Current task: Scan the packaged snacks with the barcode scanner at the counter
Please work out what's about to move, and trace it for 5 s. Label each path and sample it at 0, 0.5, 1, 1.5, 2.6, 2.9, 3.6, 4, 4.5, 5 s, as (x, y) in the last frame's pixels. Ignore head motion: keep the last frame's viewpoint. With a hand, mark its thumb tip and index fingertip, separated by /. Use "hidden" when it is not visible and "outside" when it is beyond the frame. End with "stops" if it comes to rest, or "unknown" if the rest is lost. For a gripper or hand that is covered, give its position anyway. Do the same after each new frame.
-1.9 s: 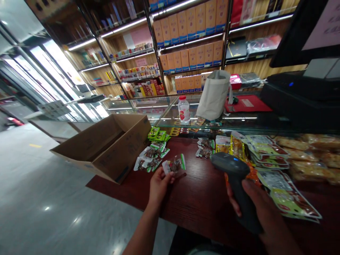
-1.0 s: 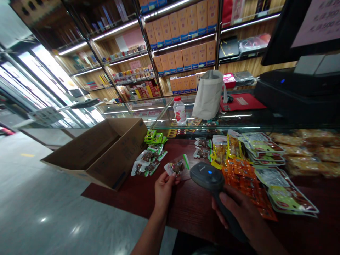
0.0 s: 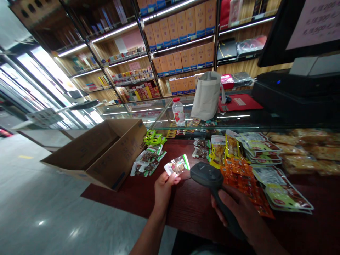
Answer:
black handheld barcode scanner: (215, 189) (232, 185) (250, 183) (249, 184) (240, 183) (238, 183) (225, 190) (224, 190) (227, 189) (252, 183)
clear green-edged snack packet: (177, 166) (187, 166) (203, 148) stops
clear green-edged snack packet: hidden hidden hidden hidden (177, 176) (176, 177) (185, 167) (185, 165) (187, 165) (202, 163)
left hand: (176, 173)/(177, 171) (183, 171)/(181, 169) (198, 148)/(196, 149) unknown
right hand: (216, 190)/(213, 204) (235, 183)/(229, 198) (253, 177)/(242, 190) (254, 180)/(242, 193) (243, 180)/(235, 190) (240, 180)/(232, 193) (227, 189)/(223, 207) (225, 190)/(221, 203) (229, 189)/(226, 205) (256, 181)/(244, 191)

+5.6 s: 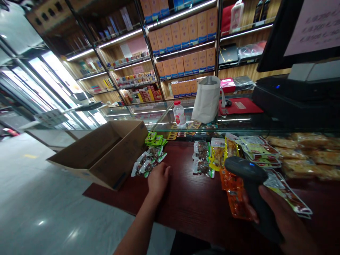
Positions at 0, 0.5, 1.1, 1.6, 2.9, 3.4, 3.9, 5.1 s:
black handheld barcode scanner: (252, 187) (239, 184) (235, 185) (225, 191) (221, 192) (238, 189) (241, 194) (235, 196)
clear green-edged snack packet: (147, 167) (152, 165) (167, 169) (182, 170) (183, 169) (191, 159) (202, 152) (202, 152)
clear green-edged snack packet: hidden hidden (142, 169) (142, 169) (142, 169) (142, 169) (142, 169) (152, 166)
left hand: (168, 167)/(168, 167) (153, 169)/(148, 163) (169, 175)/(164, 171) (179, 174)/(175, 176) (182, 175)/(177, 179) (191, 162)/(185, 164) (196, 156)/(192, 160) (147, 167)/(146, 171)
right hand: (254, 183)/(245, 195) (241, 183)/(235, 196) (237, 183)/(231, 197) (226, 188)/(223, 204) (221, 192)/(219, 209) (240, 187)/(233, 197) (243, 190)/(234, 204) (237, 195)/(230, 209)

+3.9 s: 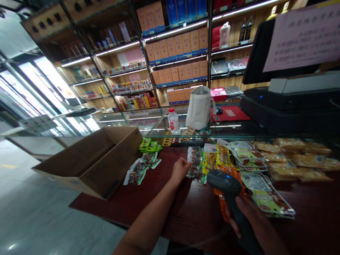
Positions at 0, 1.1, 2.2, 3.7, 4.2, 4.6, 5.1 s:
black handheld barcode scanner: (232, 198) (226, 200) (221, 216) (256, 209) (235, 201) (239, 202) (243, 203)
clear green-edged snack packet: (135, 177) (146, 173) (178, 178) (199, 161) stops
clear green-edged snack packet: hidden hidden hidden hidden hidden (142, 161) (151, 162)
left hand: (191, 162)/(186, 166) (141, 175)/(140, 179) (174, 181)/(172, 180) (175, 161)/(173, 160) (150, 159)/(145, 159) (151, 158)/(144, 157) (153, 159)/(148, 160)
right hand: (233, 194)/(225, 209) (227, 199)/(222, 214) (222, 220)/(217, 234) (267, 212)/(257, 229) (239, 203)/(231, 216) unknown

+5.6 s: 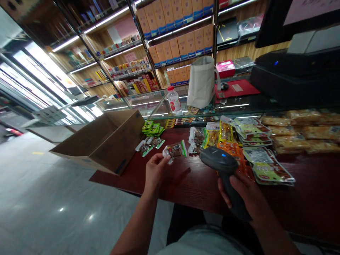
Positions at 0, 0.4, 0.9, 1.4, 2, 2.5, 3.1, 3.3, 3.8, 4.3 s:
black handheld barcode scanner: (225, 175) (225, 174) (224, 175) (248, 166) (248, 167) (242, 167) (241, 168) (238, 168) (227, 174) (223, 176)
clear green-edged snack packet: (175, 151) (179, 150) (181, 148) (193, 143) (197, 145) stops
clear green-edged snack packet: (144, 148) (144, 148) (144, 148) (144, 148) (144, 148) (146, 148) (154, 157) (164, 157) (175, 152) (177, 153)
left hand: (170, 156)/(167, 157) (173, 156)/(172, 156) (174, 155)/(174, 155) (188, 145)/(185, 147) (183, 143)/(181, 143) (150, 153)/(148, 148) (154, 157)/(150, 157) (159, 155)/(155, 158) (171, 156)/(168, 157) (173, 158)/(172, 158)
right hand: (226, 174)/(222, 186) (227, 175)/(219, 182) (226, 176)/(219, 183) (251, 166)/(241, 171) (253, 167)/(242, 175) (246, 165)/(237, 172) (245, 167)/(236, 176) (247, 171)/(237, 172) (228, 174)/(223, 186) (225, 176)/(219, 191)

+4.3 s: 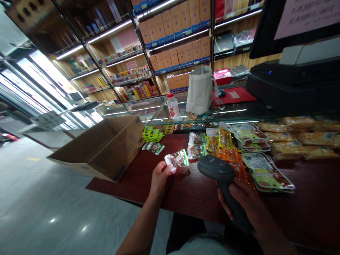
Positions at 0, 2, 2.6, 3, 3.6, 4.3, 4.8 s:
black handheld barcode scanner: (224, 183) (234, 182) (237, 183) (232, 181) (223, 183) (217, 182) (232, 173)
clear green-edged snack packet: (177, 160) (196, 144) (196, 144) (196, 144) (196, 144) hidden hidden
clear green-edged snack packet: (157, 148) (159, 150) (164, 154) (166, 157) (178, 157) (178, 157) (188, 141)
left hand: (173, 165)/(172, 164) (158, 155)/(156, 153) (164, 154)/(158, 152) (163, 158)/(160, 159) (173, 160)/(171, 162) (173, 160)/(171, 162) (185, 142)/(181, 146)
right hand: (226, 183)/(220, 199) (237, 180)/(229, 186) (240, 182)/(230, 187) (235, 180)/(227, 188) (223, 182)/(220, 196) (218, 183)/(214, 191) (233, 171)/(227, 181)

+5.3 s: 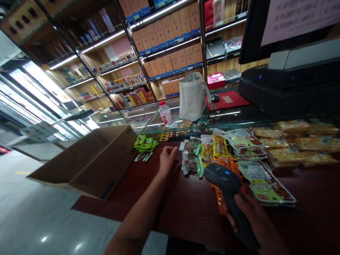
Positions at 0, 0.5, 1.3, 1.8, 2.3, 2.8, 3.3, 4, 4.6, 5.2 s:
black handheld barcode scanner: (229, 193) (228, 195) (228, 199) (224, 198) (227, 198) (223, 199) (227, 202) (220, 203) (222, 205) (229, 201)
clear green-edged snack packet: (143, 157) (146, 158) (156, 155) (158, 156) (160, 156) (168, 162) (182, 167) (182, 168) (182, 168) (188, 157)
left hand: (175, 148)/(173, 151) (149, 165)/(148, 165) (154, 154)/(148, 159) (153, 156)/(149, 158) (162, 160)/(157, 157) (163, 161)/(164, 164) (175, 169)/(174, 171) (176, 170)/(174, 171) (175, 172)/(174, 172) (184, 159)/(180, 164)
right hand: (230, 192)/(223, 203) (231, 195)/(224, 203) (230, 198)/(224, 211) (226, 198)/(219, 209) (229, 198)/(221, 209) (224, 199)/(219, 216) (229, 201)/(223, 215) (220, 204)/(213, 209) (223, 204)/(221, 220) (231, 199)/(223, 202)

